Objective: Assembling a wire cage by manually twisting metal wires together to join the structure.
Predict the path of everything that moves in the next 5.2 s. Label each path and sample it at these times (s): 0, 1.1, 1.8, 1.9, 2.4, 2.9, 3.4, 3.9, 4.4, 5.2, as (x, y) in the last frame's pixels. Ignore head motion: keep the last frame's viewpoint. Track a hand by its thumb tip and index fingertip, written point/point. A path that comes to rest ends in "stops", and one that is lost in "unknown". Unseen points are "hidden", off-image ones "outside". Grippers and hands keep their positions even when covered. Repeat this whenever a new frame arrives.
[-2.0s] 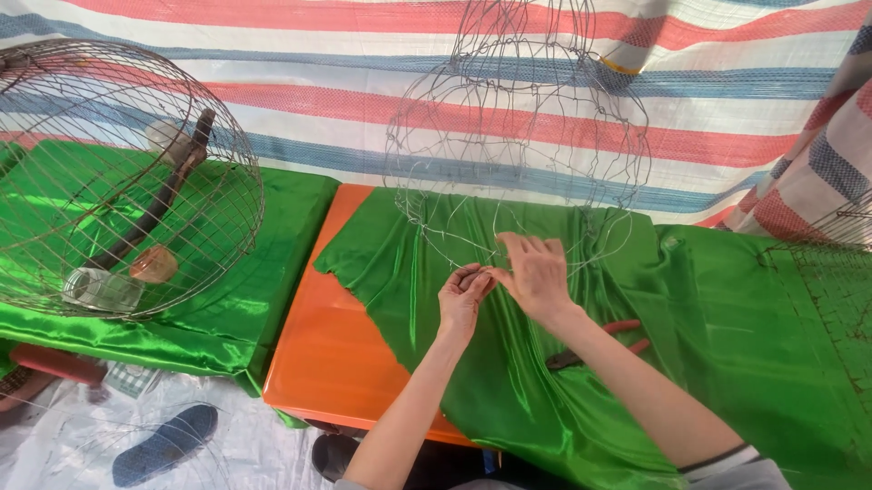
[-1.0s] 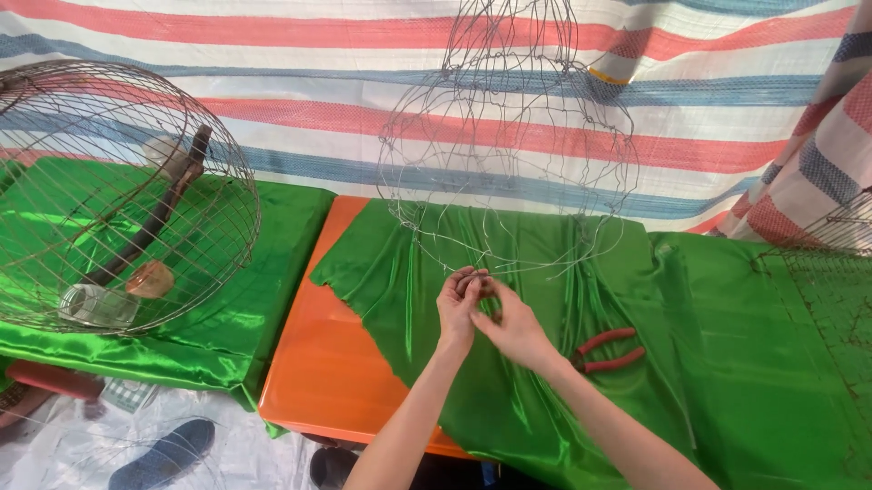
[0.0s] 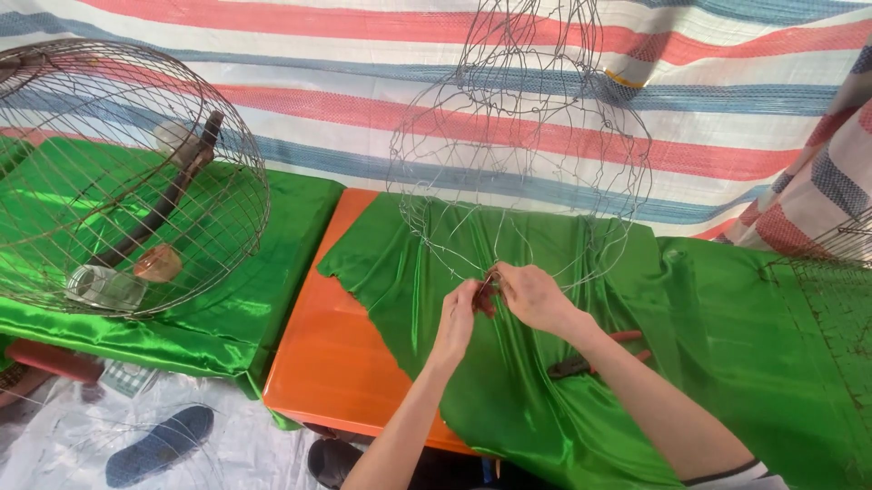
left hand: (473, 283)/(494, 299) (481, 287)/(497, 293) (476, 286)/(485, 276) (477, 287)/(485, 276) (477, 286)/(479, 281) (483, 290)/(484, 281) (476, 274)/(483, 264) (477, 275)/(487, 271) (474, 280)/(482, 277) (435, 285)/(433, 284)
right hand: (500, 285)/(501, 292) (492, 284)/(497, 284) (485, 281)/(501, 275) (485, 281)/(500, 275) (481, 280)/(493, 275) (482, 284)/(493, 278) (506, 274)/(506, 266) (524, 285)/(498, 263) (511, 288)/(490, 265) (478, 272)/(463, 259)

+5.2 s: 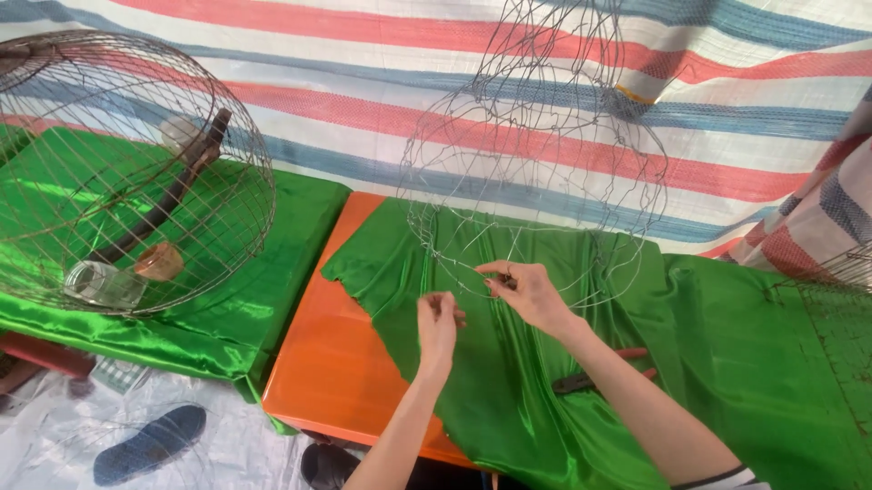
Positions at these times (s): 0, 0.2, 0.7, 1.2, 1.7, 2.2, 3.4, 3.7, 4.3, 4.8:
unfinished silver wire cage frame: (535, 158) (533, 161) (534, 162) (533, 161) (534, 163) (533, 169) (529, 170) (541, 165) (528, 175) (529, 169)
left hand: (446, 296)/(442, 295) (446, 265)/(452, 266) (445, 264)/(457, 273) (442, 258)/(459, 263) (439, 257)/(457, 266) (438, 262)/(454, 277) (440, 270)/(452, 288) (442, 265)/(455, 287) (435, 270)/(452, 289) (433, 273)/(449, 292)
right hand: (492, 286)/(476, 271) (487, 286)/(475, 272) (486, 293)/(473, 287) (562, 315)/(545, 280) (620, 292)/(588, 297) (618, 293)/(591, 282) (638, 240)/(634, 231) (648, 237)/(636, 232) (640, 241)/(643, 233) (636, 275)/(632, 262)

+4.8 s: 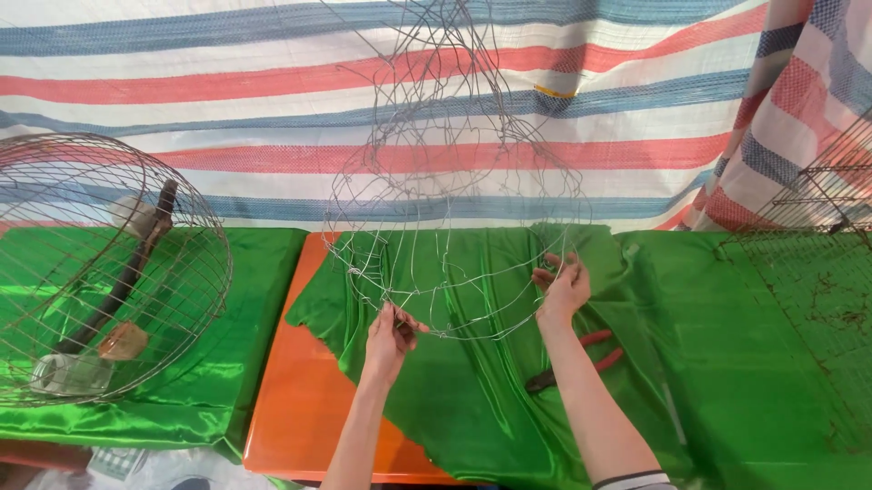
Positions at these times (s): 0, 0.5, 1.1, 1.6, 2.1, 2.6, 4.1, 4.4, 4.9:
unfinished silver wire cage frame: (455, 188) (456, 192) (450, 189) (439, 197) (450, 191) (467, 182) (449, 217) (448, 237) (441, 206)
green satin cloth: (482, 354) (482, 354) (482, 354) (482, 354) (482, 354) (482, 354) (433, 377) (419, 396) (432, 359)
left hand: (383, 304)/(401, 321) (385, 304)/(403, 321) (394, 314)/(402, 310) (396, 318)/(404, 312) (391, 312)/(399, 303) (374, 308)/(382, 296) (313, 458)/(268, 419) (288, 447)/(259, 460) (331, 259)/(323, 239)
right hand: (579, 267)/(575, 255) (579, 268)/(571, 263) (570, 140)/(584, 115) (497, 166)/(501, 131) (508, 143)/(515, 112) (537, 134)/(549, 98) (535, 185)/(559, 154) (529, 197)/(555, 167) (539, 180)/(565, 135)

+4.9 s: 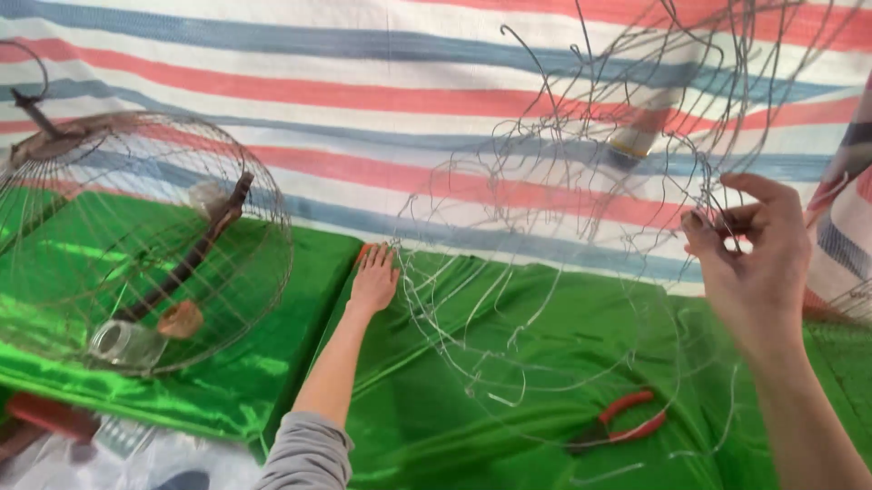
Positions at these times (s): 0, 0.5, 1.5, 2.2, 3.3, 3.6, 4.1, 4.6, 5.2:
unfinished silver wire cage frame: (572, 231) (546, 225) (533, 228) (522, 234) (534, 244) (523, 237) (504, 246) (497, 260) (501, 248)
left hand: (400, 267)/(392, 247) (389, 253)/(375, 234) (364, 255)/(364, 240) (383, 271)/(370, 249) outside (312, 415)/(302, 395) (356, 314)/(371, 308) (371, 319)/(374, 316) (376, 328)/(377, 316)
right hand: (688, 221)/(726, 183) (635, 200)/(665, 166) (630, 209)/(654, 181) (613, 219)/(636, 194) (633, 226)/(665, 202) (617, 225)/(652, 197) (590, 245)/(611, 217) (570, 262)/(594, 216) (659, 332)/(692, 256)

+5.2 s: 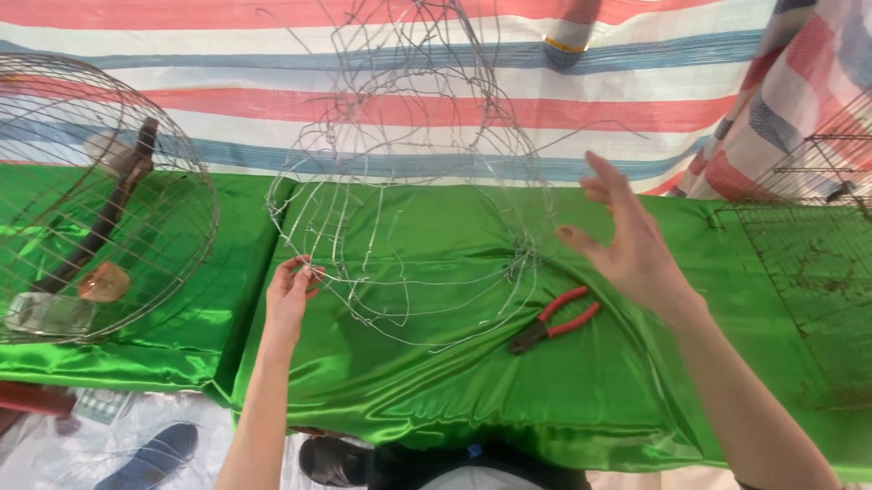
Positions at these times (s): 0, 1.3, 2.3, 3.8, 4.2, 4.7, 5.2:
red-handled pliers: (552, 321) (552, 321) (552, 321) (557, 349) (590, 344) (602, 246) (589, 259)
left hand: (307, 270)/(307, 257) (316, 334)/(278, 306) (306, 339)/(270, 307) (319, 277)/(293, 259) stops
right hand: (558, 235)/(588, 151) (574, 441)/(553, 397) (596, 457)/(576, 413) (587, 327)/(567, 320) (614, 337)/(600, 336) (627, 248)/(628, 250) (613, 257)/(618, 271)

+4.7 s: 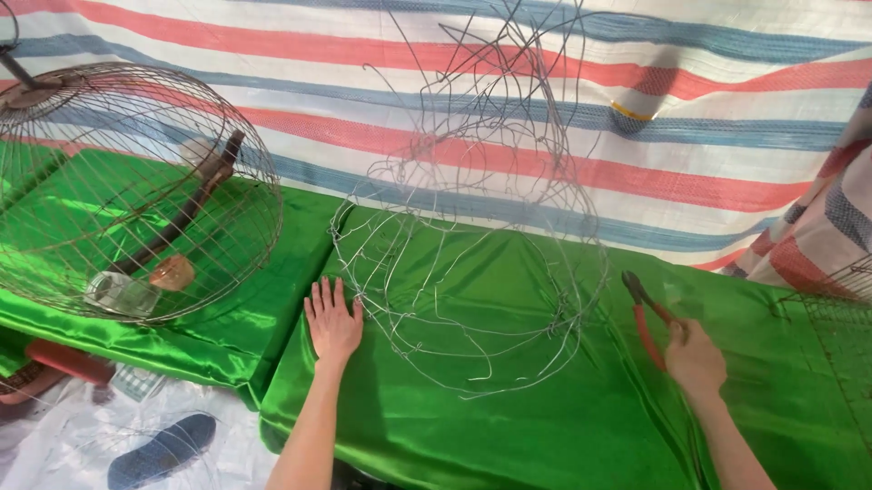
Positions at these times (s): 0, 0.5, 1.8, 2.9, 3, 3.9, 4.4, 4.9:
unfinished silver wire cage frame: (474, 225) (474, 225) (473, 219) (480, 221) (480, 221) (476, 241) stops
red-handled pliers: (649, 316) (632, 327) (633, 334) stops
left hand: (358, 298)/(336, 277) (358, 298)/(336, 276) (395, 175)/(381, 155) (413, 194)/(420, 182) (414, 193)/(421, 185) (407, 205)/(416, 197) (404, 214)/(410, 195) (405, 213)/(412, 191)
right hand: (676, 323)/(676, 325) (659, 330)/(662, 345) (590, 194)/(583, 185) (589, 194)/(581, 197) (590, 195)/(579, 195) (593, 220)/(589, 199) (578, 262)/(584, 215) (641, 227)/(628, 214)

